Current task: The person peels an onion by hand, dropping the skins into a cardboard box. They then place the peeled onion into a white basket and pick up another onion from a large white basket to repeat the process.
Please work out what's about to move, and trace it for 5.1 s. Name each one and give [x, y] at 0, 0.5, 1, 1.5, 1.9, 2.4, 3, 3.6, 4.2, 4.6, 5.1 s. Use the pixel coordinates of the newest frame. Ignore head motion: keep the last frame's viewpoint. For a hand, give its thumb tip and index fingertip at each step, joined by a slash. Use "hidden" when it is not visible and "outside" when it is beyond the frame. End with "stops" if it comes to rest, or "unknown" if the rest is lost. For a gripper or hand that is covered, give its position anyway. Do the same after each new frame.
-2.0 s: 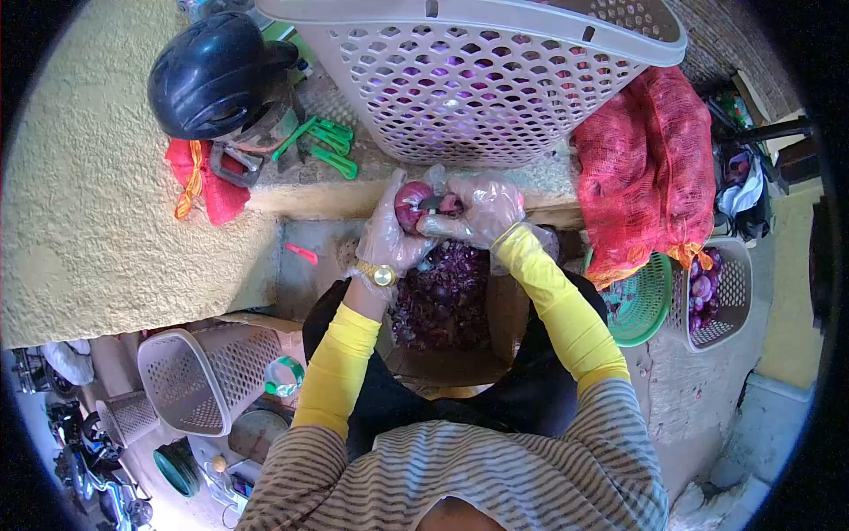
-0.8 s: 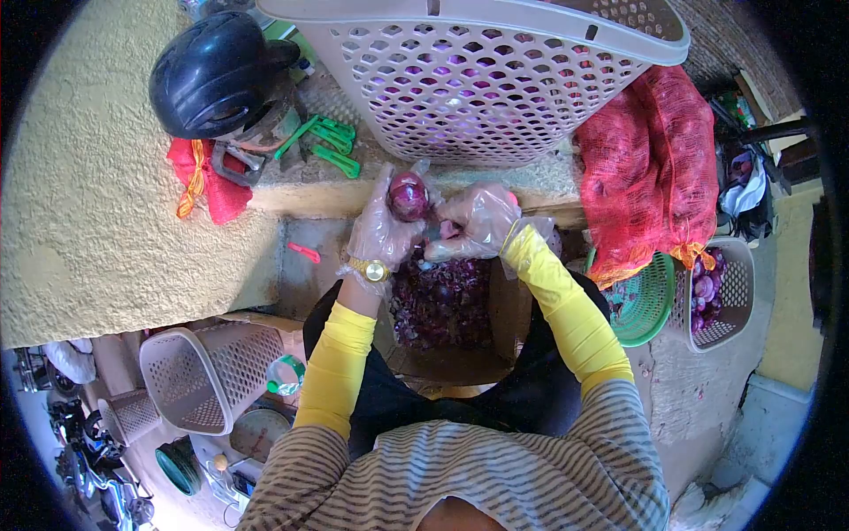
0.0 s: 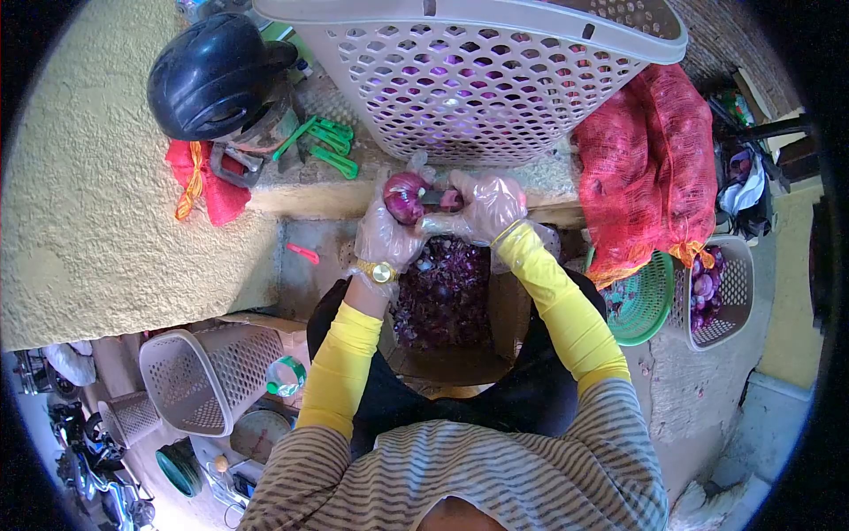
small knife with pink handle: [452, 199] [439, 198] [438, 195] [441, 190] [439, 190] [438, 192] [437, 208] [443, 191] stops
left hand: [383, 172]/[421, 161] [371, 173]/[403, 158] [366, 171]/[402, 160] [360, 166]/[398, 161] [360, 166]/[398, 160] [357, 167]/[397, 160] [351, 165]/[392, 158] [358, 164]/[400, 155] stops
right hand: [420, 229]/[456, 201] [406, 216]/[437, 198] [406, 220]/[441, 198] [408, 219]/[445, 194] [407, 216]/[443, 195] [407, 207]/[442, 196] [406, 229]/[443, 210] [409, 210]/[445, 194] [413, 212]/[450, 199] [414, 213]/[449, 197] [409, 208]/[444, 200]

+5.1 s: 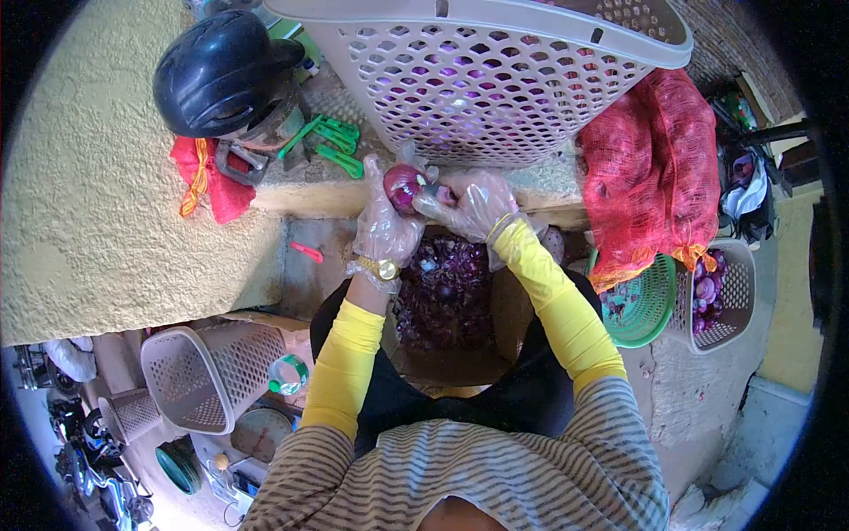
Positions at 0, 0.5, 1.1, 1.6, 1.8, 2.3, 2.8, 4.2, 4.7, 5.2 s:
left hand: [362, 161]/[408, 156] [370, 158]/[411, 158] [381, 162]/[434, 174] [381, 160]/[432, 173] [382, 160]/[434, 173] [384, 163]/[436, 175] [374, 161]/[428, 166] [412, 192]/[391, 157] [372, 164]/[402, 160] [373, 165]/[396, 158]
right hand: [417, 208]/[451, 201] [423, 212]/[457, 194] [426, 216]/[446, 183] [423, 213]/[444, 184] [422, 215]/[440, 182] [423, 210]/[454, 198] [423, 215]/[459, 198] [418, 208]/[452, 203] [414, 210]/[449, 197] [409, 211]/[442, 197]

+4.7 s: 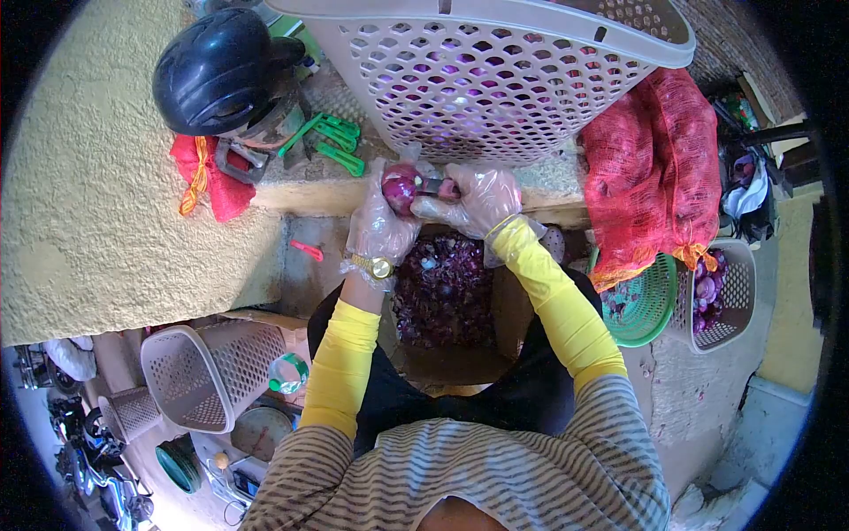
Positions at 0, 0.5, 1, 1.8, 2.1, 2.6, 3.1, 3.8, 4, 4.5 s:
small knife with pink handle: [448, 189] [443, 191] [438, 207] [441, 194] [439, 205] [448, 187] [443, 190] [437, 210] [442, 198] [449, 192]
left hand: [374, 162]/[404, 158] [375, 163]/[399, 156] [390, 172]/[385, 156] [364, 163]/[396, 162] [369, 166]/[395, 163] [366, 164]/[399, 162] [365, 165]/[401, 161] [351, 169]/[398, 163] [354, 162]/[404, 157] [370, 165]/[413, 156]
right hand: [416, 209]/[451, 196] [411, 209]/[444, 196] [410, 220]/[445, 212] [409, 207]/[444, 199] [407, 220]/[440, 207] [414, 210]/[451, 193] [410, 208]/[446, 197] [410, 224]/[447, 214] [410, 216]/[446, 204] [416, 206]/[452, 200]

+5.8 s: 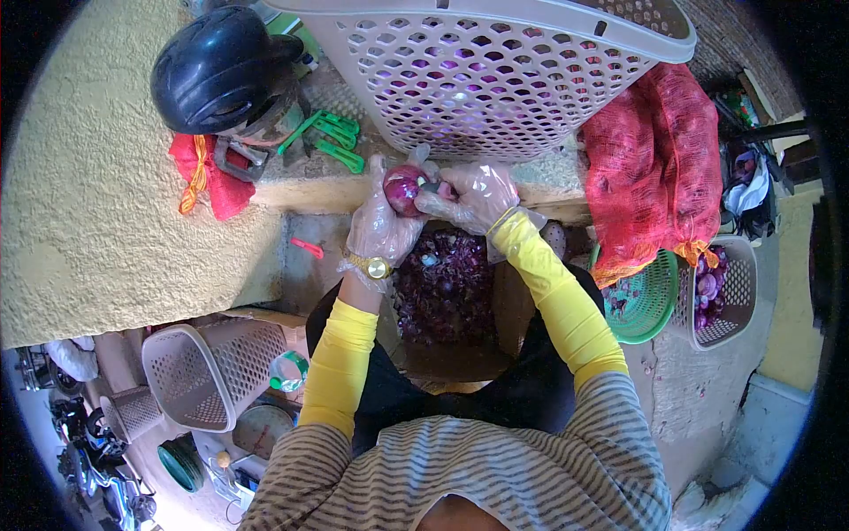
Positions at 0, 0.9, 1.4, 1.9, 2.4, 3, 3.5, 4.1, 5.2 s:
red onion: [406, 190] [406, 191] [406, 193] [398, 191] [395, 186] stops
small knife with pink handle: [447, 190] [449, 187] [448, 191] [441, 196] [440, 213] [442, 194] [440, 184] [433, 203] [432, 198]
left hand: [369, 158]/[417, 152] [375, 162]/[418, 163] [376, 164]/[418, 168] [366, 167]/[409, 159] [358, 159]/[399, 150] [367, 158]/[394, 151] [371, 157]/[394, 157] [357, 157]/[386, 148] [351, 159]/[391, 150]
right hand: [420, 205]/[452, 196] [419, 208]/[452, 190] [418, 198]/[451, 194] [414, 203]/[444, 200] [414, 226]/[441, 216] [409, 230]/[445, 200] [406, 213]/[445, 189] [405, 217]/[439, 206] [401, 211]/[435, 198]

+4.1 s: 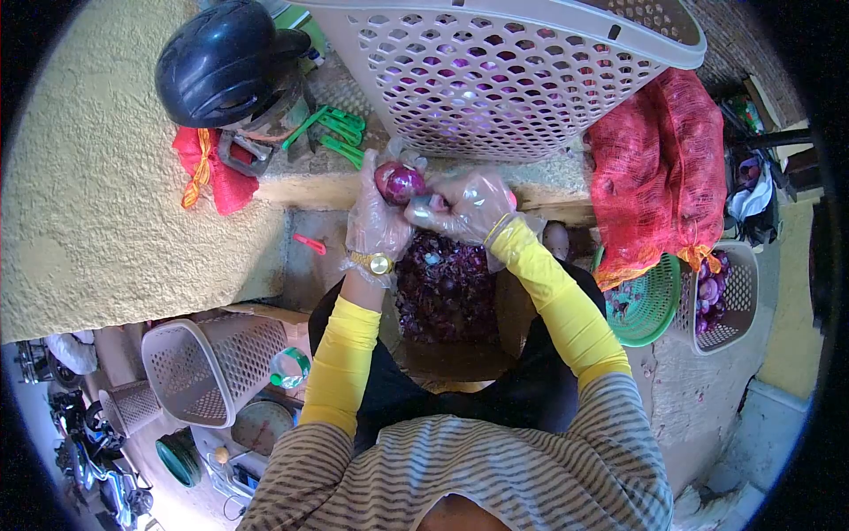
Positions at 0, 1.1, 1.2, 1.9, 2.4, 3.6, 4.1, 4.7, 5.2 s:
red onion: [399, 183] [400, 185] [399, 185] [402, 187] [402, 187] [400, 186] [394, 186] [420, 215] [430, 214]
small knife with pink handle: [440, 202] [439, 196] [438, 202] [451, 180] [450, 182] [435, 232] [431, 258] [462, 204] [468, 206]
left hand: [365, 154]/[394, 145] [358, 155]/[399, 147] [356, 156]/[397, 148] [369, 152]/[412, 150] [365, 152]/[407, 157] [366, 164]/[388, 164] [365, 162]/[389, 161] [420, 176]/[433, 194] [437, 216]/[439, 178]
right hand: [412, 215]/[446, 204] [408, 209]/[443, 196] [407, 215]/[442, 201] [415, 198]/[453, 186] [413, 203]/[452, 189] [412, 251]/[439, 232] [412, 283]/[437, 258] [430, 243]/[460, 199] [439, 231]/[469, 212]

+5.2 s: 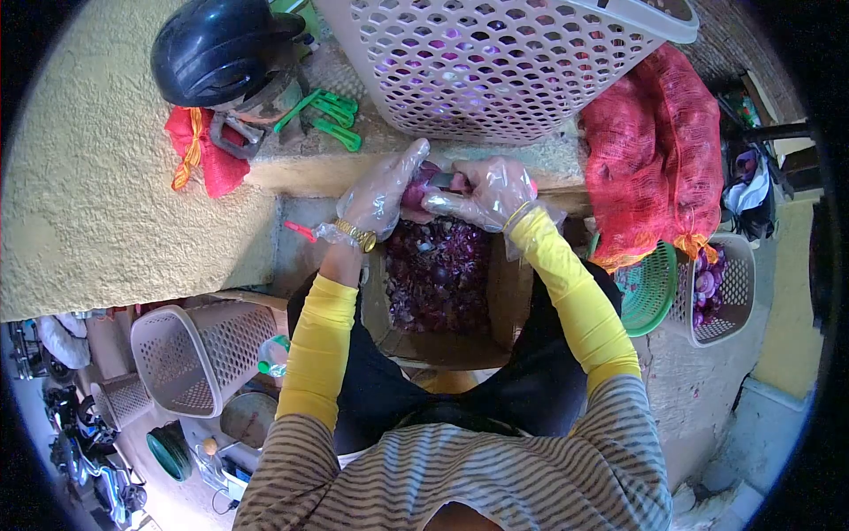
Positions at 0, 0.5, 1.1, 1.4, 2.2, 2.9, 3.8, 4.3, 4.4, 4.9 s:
red onion: [421, 190] [422, 194] [412, 190] [415, 190] [414, 188] [405, 184] [419, 189] [404, 178] [403, 178] [414, 184]
small knife with pink handle: [459, 182] [457, 197] [449, 213] [450, 186] [447, 194] [433, 240] [455, 187] [438, 227] [435, 234] [452, 184]
left hand: [428, 191]/[430, 154] [421, 152]/[432, 180] [411, 155]/[416, 168] [416, 174]/[425, 165] [408, 181]/[415, 151] [400, 153]/[410, 158] [425, 196]/[423, 151] [402, 156]/[407, 156] [392, 155]/[403, 151] [416, 179]/[416, 158]
right hand: [429, 206]/[461, 189] [431, 211]/[463, 207] [423, 243]/[453, 216] [417, 223]/[452, 189] [417, 211]/[454, 203] [417, 271]/[444, 243] [424, 213]/[458, 194] [415, 252]/[446, 229] [411, 260]/[440, 237] [417, 221]/[450, 187]

